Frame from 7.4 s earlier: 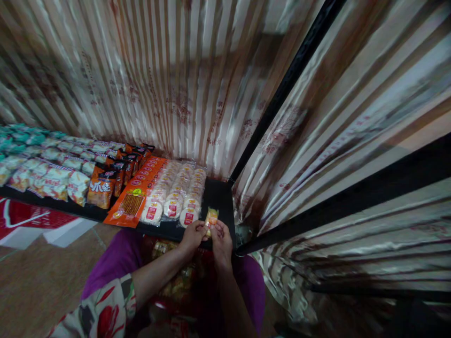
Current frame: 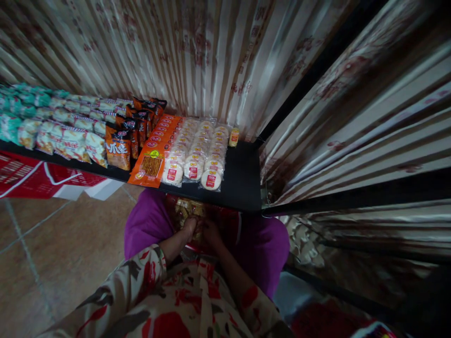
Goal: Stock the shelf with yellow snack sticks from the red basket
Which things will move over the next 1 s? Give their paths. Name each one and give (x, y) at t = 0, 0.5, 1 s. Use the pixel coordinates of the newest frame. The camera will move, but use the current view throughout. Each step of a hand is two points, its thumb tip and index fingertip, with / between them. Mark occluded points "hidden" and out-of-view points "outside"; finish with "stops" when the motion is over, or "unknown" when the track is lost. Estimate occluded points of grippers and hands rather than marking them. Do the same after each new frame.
right hand: (203, 228)/(197, 226) (212, 232)/(207, 229) (216, 231)/(211, 228)

